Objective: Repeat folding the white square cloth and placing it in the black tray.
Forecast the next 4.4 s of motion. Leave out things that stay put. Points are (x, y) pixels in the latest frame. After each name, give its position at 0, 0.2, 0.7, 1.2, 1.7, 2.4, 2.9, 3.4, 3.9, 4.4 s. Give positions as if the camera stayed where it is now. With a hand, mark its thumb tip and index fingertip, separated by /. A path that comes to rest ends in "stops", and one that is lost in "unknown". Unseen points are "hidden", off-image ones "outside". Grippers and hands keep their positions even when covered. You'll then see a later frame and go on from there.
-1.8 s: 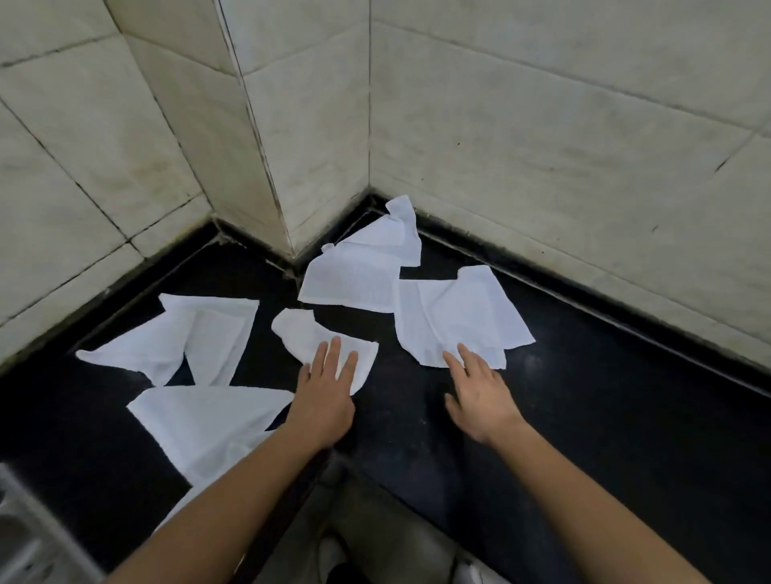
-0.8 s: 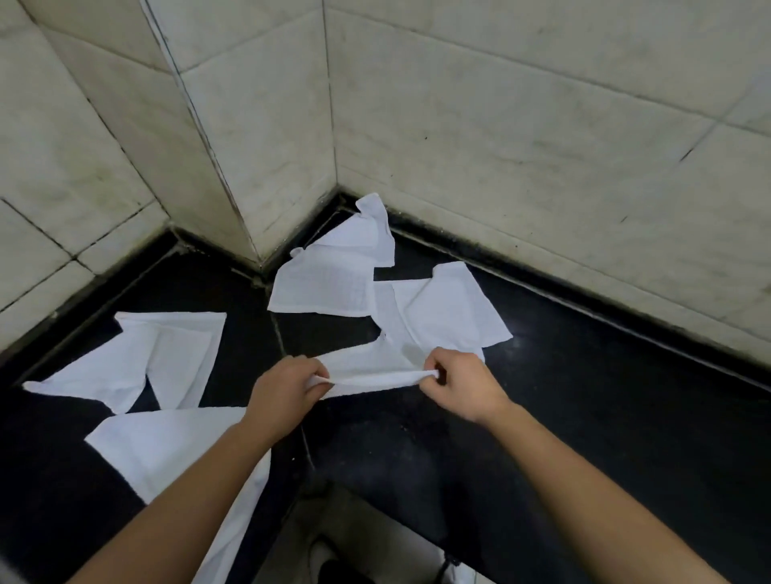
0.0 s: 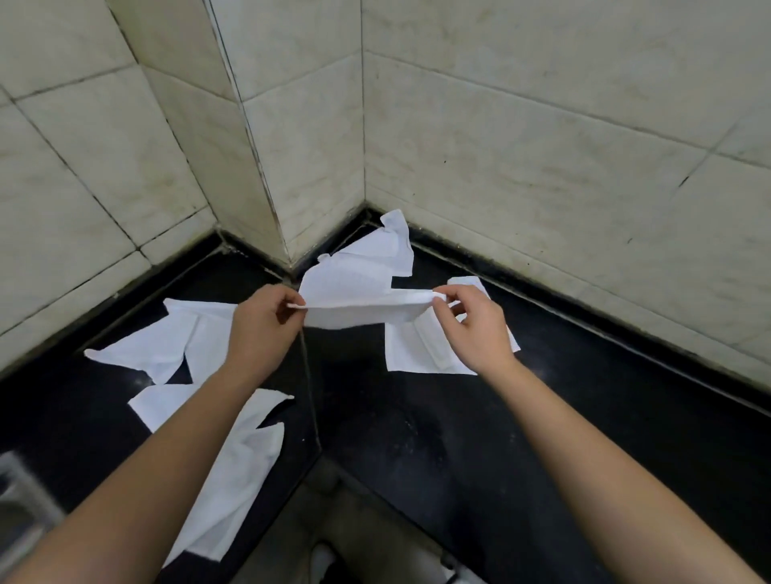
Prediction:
white square cloth: (367, 311) (367, 356) (367, 430) (365, 409) (364, 409) (359, 411) (363, 408) (380, 412) (416, 427) (398, 436)
left hand: (300, 312)/(301, 306) (302, 405)/(308, 396) (310, 500)/(317, 490) (309, 391)/(307, 387) (306, 378)/(300, 373) (332, 421)/(324, 388) (333, 420)/(325, 387) (353, 426)/(340, 397) (382, 407)/(373, 387) (345, 403)/(350, 402)
right hand: (437, 298)/(433, 297) (431, 380)/(427, 373) (434, 471)/(429, 468) (412, 381)/(413, 393) (408, 369)/(417, 370) (375, 419)/(388, 382) (404, 410)/(423, 400) (423, 406)/(427, 404) (460, 402)/(454, 397) (390, 460)/(385, 447)

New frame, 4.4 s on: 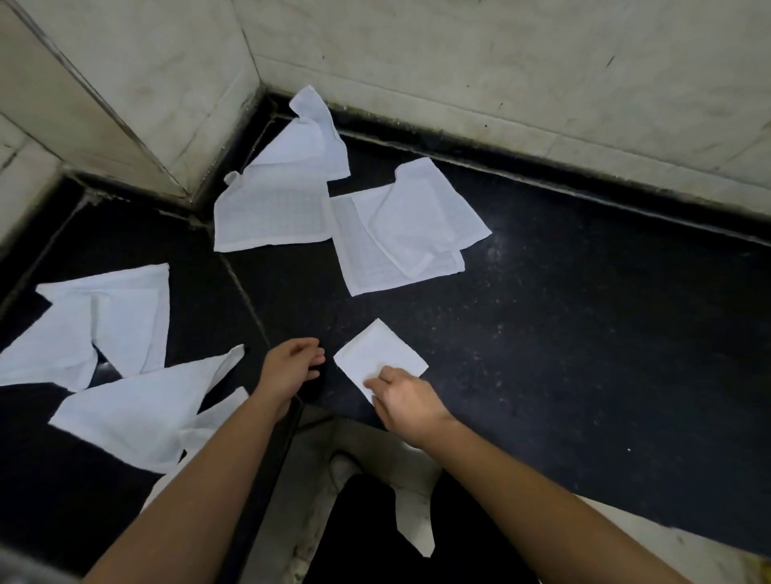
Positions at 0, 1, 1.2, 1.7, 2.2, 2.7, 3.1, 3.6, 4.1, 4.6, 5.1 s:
white square cloth: (381, 358) (369, 364) (372, 364) (382, 369) (388, 363) (385, 366) (383, 349) (413, 299) (689, 402) outside outside
left hand: (312, 345)/(318, 342) (338, 354)/(336, 354) (332, 353)/(324, 352) (361, 354)/(382, 333) (370, 352)/(389, 324) (370, 332)/(395, 310) (362, 331)/(365, 330) (387, 260)/(395, 263) (632, 362)/(634, 287) outside outside
right hand: (378, 391)/(369, 378) (399, 393)/(396, 367) (406, 393)/(410, 363) (410, 398)/(414, 361) (399, 440)/(384, 399) (411, 359)/(422, 344) (403, 344)/(403, 336) (461, 254)/(449, 278) (690, 387)/(699, 348) outside outside

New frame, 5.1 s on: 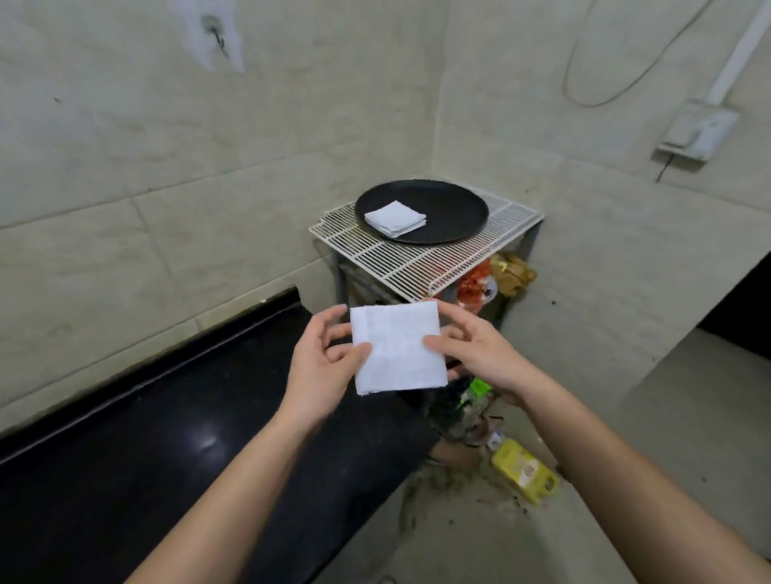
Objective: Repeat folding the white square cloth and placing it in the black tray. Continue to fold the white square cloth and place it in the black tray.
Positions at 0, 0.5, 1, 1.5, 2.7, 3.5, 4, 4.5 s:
white square cloth: (398, 347) (436, 230) (418, 189) (408, 193) (417, 181) hidden hidden hidden
left hand: (367, 346)/(349, 310) (412, 242)/(403, 220) (397, 205)/(390, 201) (389, 215)/(381, 210) (274, 307)/(211, 297) unknown
right hand: (425, 337)/(419, 303) (460, 230)/(452, 207) (430, 194)/(422, 188) (419, 203)/(408, 194) (302, 269)/(279, 225) outside unknown

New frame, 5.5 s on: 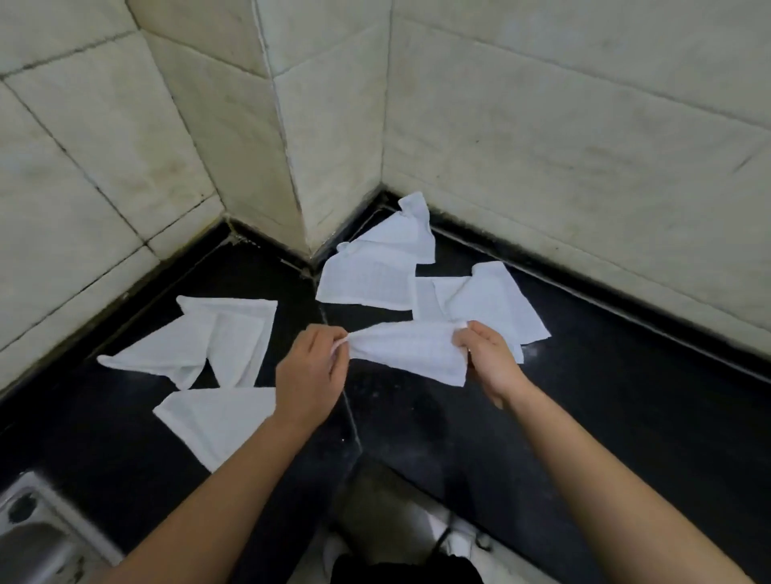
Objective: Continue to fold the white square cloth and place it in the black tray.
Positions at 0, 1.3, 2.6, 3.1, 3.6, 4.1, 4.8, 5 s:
white square cloth: (410, 348) (535, 334) (485, 418) (488, 413) (478, 414) (488, 418) (495, 422) (503, 419)
left hand: (340, 345)/(340, 338) (477, 314)/(476, 309) (436, 381)/(435, 376) (447, 380)/(441, 361) (451, 409)/(449, 376) (453, 409)/(448, 375) (490, 394)/(482, 353) (521, 391)/(538, 347)
right hand: (453, 342)/(459, 345) (604, 351)/(609, 350) (546, 410)/(541, 402) (551, 412)/(557, 392) (485, 417)/(500, 389) (531, 432)/(559, 418) (546, 420)/(550, 399) (562, 416)/(559, 389)

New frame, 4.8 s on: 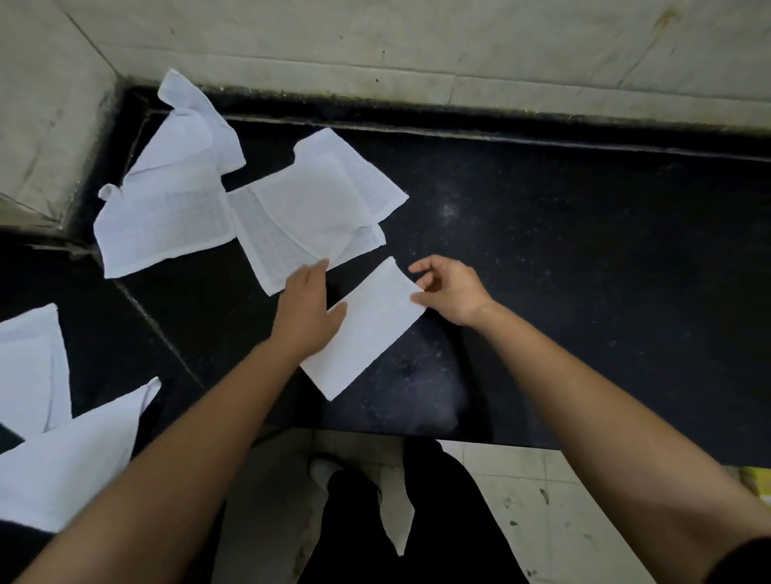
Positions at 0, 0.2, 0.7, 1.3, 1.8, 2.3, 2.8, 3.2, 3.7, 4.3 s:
white square cloth: (364, 326) (369, 321) (382, 318) (373, 327) (366, 329) (375, 339) (374, 340) (360, 346) (321, 277) (341, 349)
left hand: (344, 301)/(320, 259) (377, 282)/(378, 221) (364, 275)/(368, 268) (315, 347)/(332, 328) (314, 330)/(323, 311) (369, 329)/(376, 296) (369, 331)/(377, 296) (347, 316)/(364, 291) (299, 257)/(304, 215) (306, 344)/(315, 322)
right hand: (413, 299)/(411, 274) (423, 289)/(411, 261) (419, 294)/(412, 276) (375, 376)/(366, 368) (376, 386)/(365, 379) (381, 344)/(403, 307) (378, 352)/(404, 312) (395, 328)/(396, 321) (357, 266)/(348, 260) (379, 331)/(366, 318)

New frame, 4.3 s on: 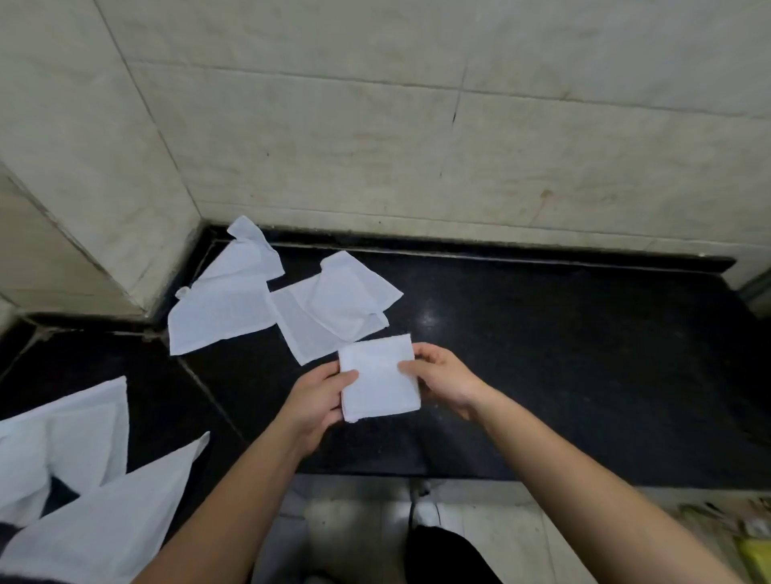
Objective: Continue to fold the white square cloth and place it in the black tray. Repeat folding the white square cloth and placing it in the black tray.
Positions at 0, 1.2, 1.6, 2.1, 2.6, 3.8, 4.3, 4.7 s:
white square cloth: (379, 378) outside outside outside outside outside outside hidden
left hand: (357, 376)/(359, 365) outside outside outside outside outside outside outside
right hand: (403, 368)/(394, 361) outside outside outside outside outside outside outside

